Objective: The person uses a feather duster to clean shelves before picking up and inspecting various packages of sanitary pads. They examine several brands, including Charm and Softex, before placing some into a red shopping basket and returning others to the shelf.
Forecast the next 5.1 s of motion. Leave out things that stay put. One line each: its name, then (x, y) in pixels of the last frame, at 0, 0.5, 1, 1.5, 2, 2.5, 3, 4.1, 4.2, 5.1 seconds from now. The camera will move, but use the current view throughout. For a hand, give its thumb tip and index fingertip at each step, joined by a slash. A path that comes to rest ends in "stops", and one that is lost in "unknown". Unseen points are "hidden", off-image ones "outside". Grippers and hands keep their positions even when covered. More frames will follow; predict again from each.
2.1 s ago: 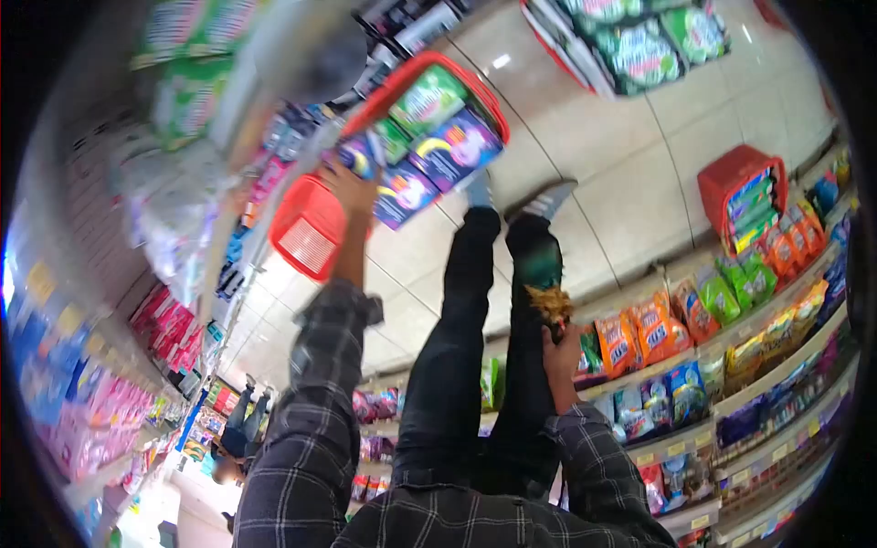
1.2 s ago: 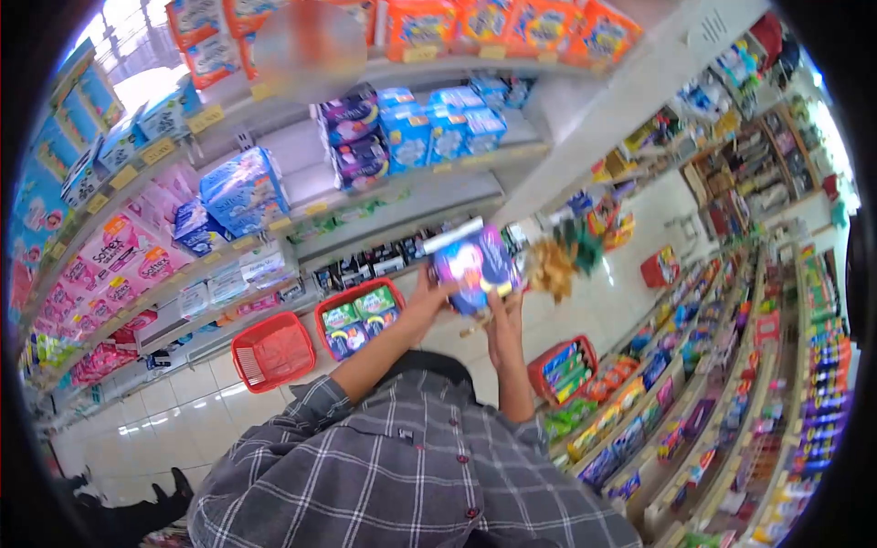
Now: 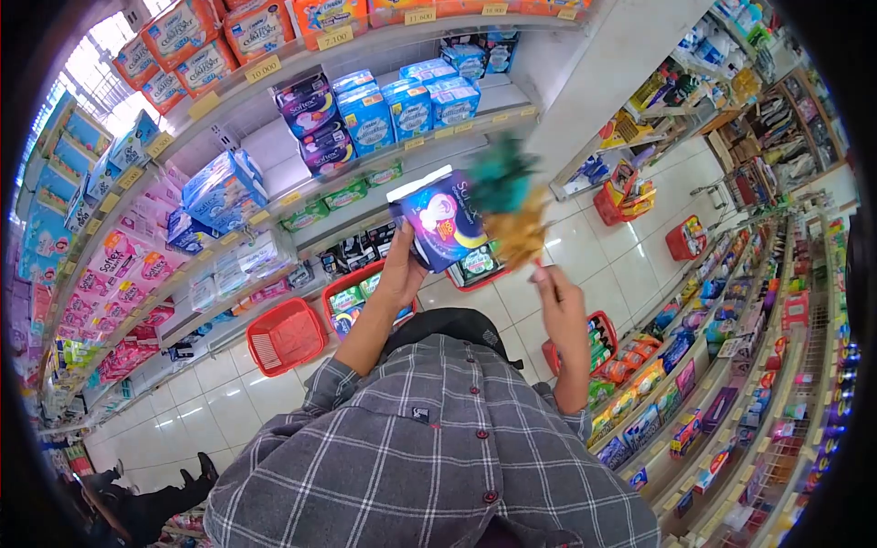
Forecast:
green and tan feather duster: (510, 212) (555, 196) (506, 231) (489, 229) (519, 218) (510, 220) (515, 209) (511, 220) (495, 223) (484, 220)
small purple Softex pad pack: (438, 219) (470, 232) (435, 227) (435, 223) (431, 227) (428, 227) (452, 259) (436, 237) (430, 235) (419, 239)
left hand: (403, 225)/(422, 215) (432, 229)/(440, 217) (405, 223)/(434, 223) (406, 221)/(439, 225) (430, 260)/(396, 212) (432, 263)/(401, 225) (439, 292)/(447, 262) (430, 252)/(394, 230) (427, 253)/(389, 226) (424, 278)/(393, 235)
right hand: (537, 275)/(537, 283) (533, 255)/(525, 263) (513, 279)/(507, 288) (514, 279)/(517, 291) (536, 272)/(523, 286) (533, 275)/(524, 283) (497, 258)/(482, 263) (527, 271)/(527, 283) (518, 274)/(520, 284) (508, 270)/(507, 279)

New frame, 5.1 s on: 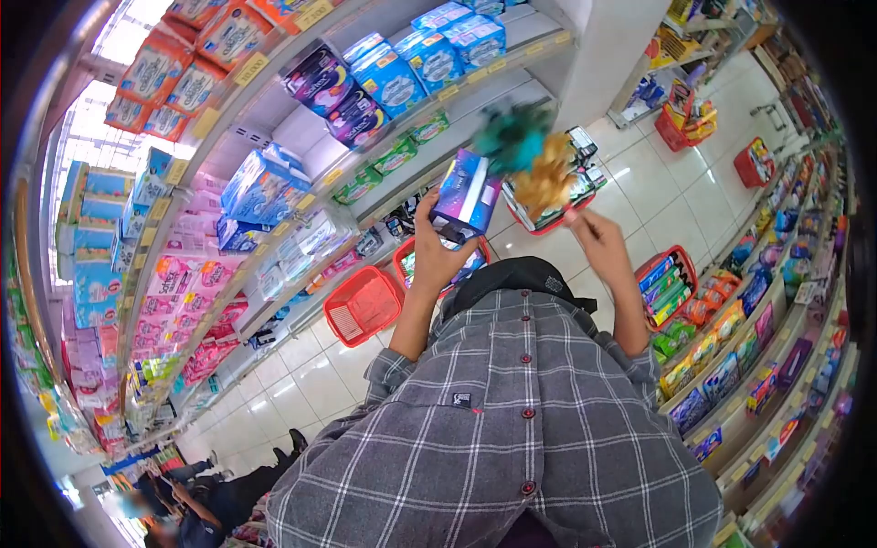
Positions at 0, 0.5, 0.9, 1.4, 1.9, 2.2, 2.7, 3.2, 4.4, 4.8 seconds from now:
green and tan feather duster: (534, 164) (541, 127) (491, 110) (441, 123) (506, 178) (523, 184) (518, 183) (535, 197) (503, 321) (508, 323)
small purple Softex pad pack: (466, 196) (466, 193) (419, 196) (346, 209) (313, 105) (318, 104) (321, 101) (325, 102) hidden hidden
left hand: (479, 237)/(437, 197) (475, 241)/(481, 206) (391, 218)/(390, 189) (348, 219)/(349, 199) (327, 125)/(307, 114) (331, 126)/(300, 118) (333, 122)/(303, 118) (332, 128)/(306, 121) (466, 274)/(451, 243) (474, 267)/(469, 235)
right hand: (569, 218)/(570, 227) (497, 185)/(500, 185) (448, 196)/(459, 178) (406, 204)/(424, 197) (473, 227)/(479, 227) (487, 233)/(490, 235) (487, 232)/(488, 234) (503, 241)/(502, 244) (479, 348)/(507, 348) (485, 347)/(511, 349)

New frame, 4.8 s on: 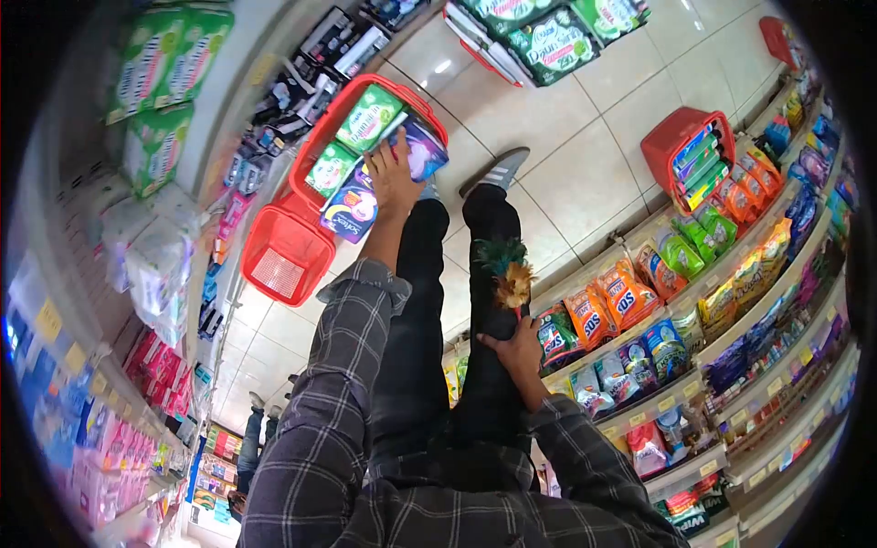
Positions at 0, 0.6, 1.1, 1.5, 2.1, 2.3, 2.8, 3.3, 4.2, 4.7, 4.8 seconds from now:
green and tan feather duster: (511, 278) (770, 415) hidden hidden hidden hidden hidden hidden hidden hidden hidden
large purple Softex pad pack: (412, 148) (470, 497) hidden hidden outside outside outside outside outside outside outside
left hand: (428, 179)/(401, 128) (423, 492)/outside unknown
right hand: (484, 338)/(524, 325) (530, 481)/(607, 429) unknown

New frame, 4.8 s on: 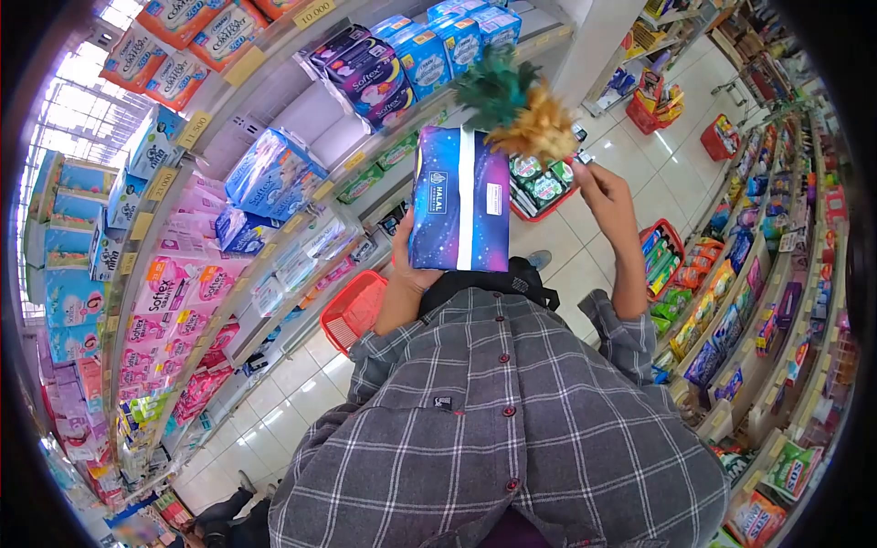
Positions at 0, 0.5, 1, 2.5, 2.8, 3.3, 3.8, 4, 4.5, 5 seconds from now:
green and tan feather duster: (521, 115) (560, 103) (566, 121) (538, 101) (574, 111) (545, 113) (429, 246) (421, 284) (525, 108) (556, 96)
large purple Softex pad pack: (460, 200) (462, 197) (488, 193) (446, 193) (478, 188) (420, 195) (434, 178) (424, 184) (432, 191) (455, 210)
left hand: (408, 209)/(442, 198) (411, 208)/(445, 198) (442, 194)/(456, 186) (406, 197)/(446, 188) (412, 197)/(447, 188) (396, 205)/(434, 190) (419, 210)/(453, 194) (420, 221)/(454, 207) (396, 206)/(427, 191) (421, 235)/(417, 179)
right hand: (574, 174)/(576, 194) (569, 166)/(561, 192) (537, 186)/(523, 179) (546, 172)/(537, 177) (533, 178)/(523, 167) (576, 177)/(552, 189) (516, 261)/(521, 262) (516, 286)/(527, 284) (578, 168)/(577, 174) (602, 161)/(592, 167)

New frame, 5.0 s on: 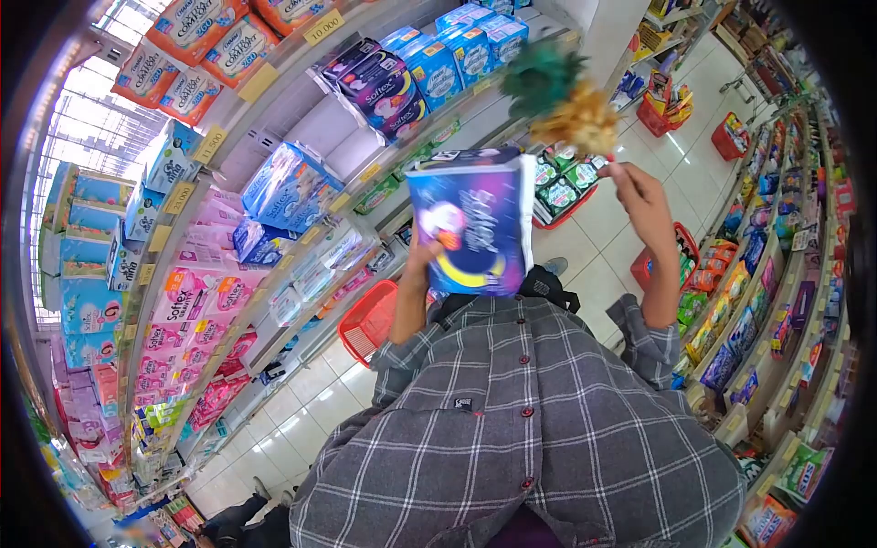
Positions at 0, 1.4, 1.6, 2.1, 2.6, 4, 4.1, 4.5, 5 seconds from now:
green and tan feather duster: (566, 105) (491, 186) (598, 126) (529, 124) (537, 101) (515, 104) (511, 108) (455, 75) (441, 63)
large purple Softex pad pack: (470, 222) (453, 187) (451, 188) (427, 189) (467, 193) (447, 200) (445, 199) (389, 195) (341, 165)
left hand: (438, 248)/(432, 191) (409, 188)/(458, 177) (398, 193)/(442, 181) (388, 200)/(416, 186) (468, 219)/(394, 170) (445, 234)/(393, 200) (447, 238)/(392, 201) (393, 237)/(313, 170) (336, 184)/(303, 112)
right hand: (614, 170)/(603, 175) (554, 217)/(549, 219) (609, 188)/(597, 192) (560, 178)/(554, 195) (512, 158)/(504, 155) (477, 182)/(488, 171) (459, 193)/(479, 168) (402, 208)/(437, 163) (402, 182)/(431, 145)

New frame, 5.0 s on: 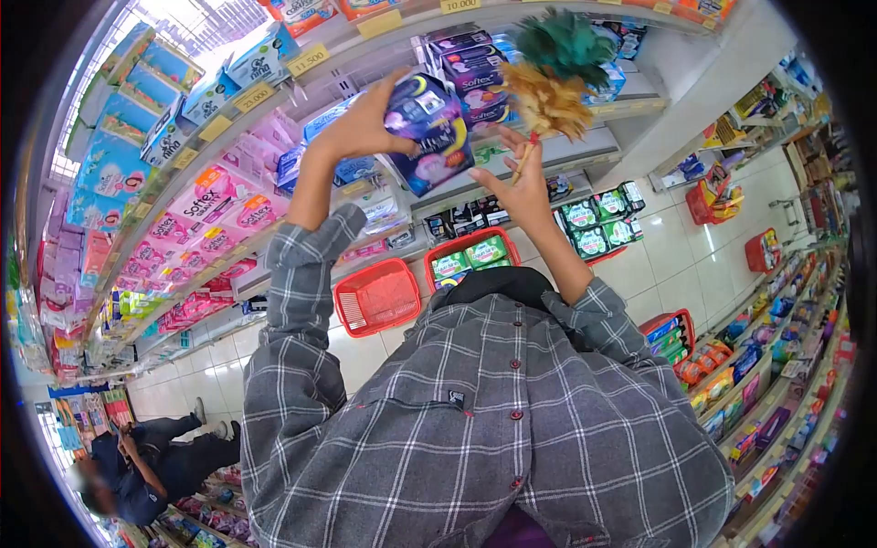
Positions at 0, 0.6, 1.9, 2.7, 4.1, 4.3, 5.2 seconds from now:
green and tan feather duster: (552, 82) (619, 152) (607, 186) (596, 184) (648, 234) (646, 231) (631, 223)
large purple Softex pad pack: (423, 133) (423, 132) (384, 94) (364, 82) (405, 84) (408, 88) (416, 95)
left hand: (412, 148)/(408, 70) (394, 124)/(396, 70) (338, 100)/(356, 102) (311, 74)/(331, 81) (385, 87)/(382, 48) (388, 89)/(392, 46) (419, 94)/(418, 51)
right hand: (474, 172)/(513, 149) (550, 205)/(571, 193) (555, 234)/(567, 238) (551, 232)/(566, 238) (609, 261)/(609, 264) (607, 260)/(606, 262) (594, 256)/(598, 265)

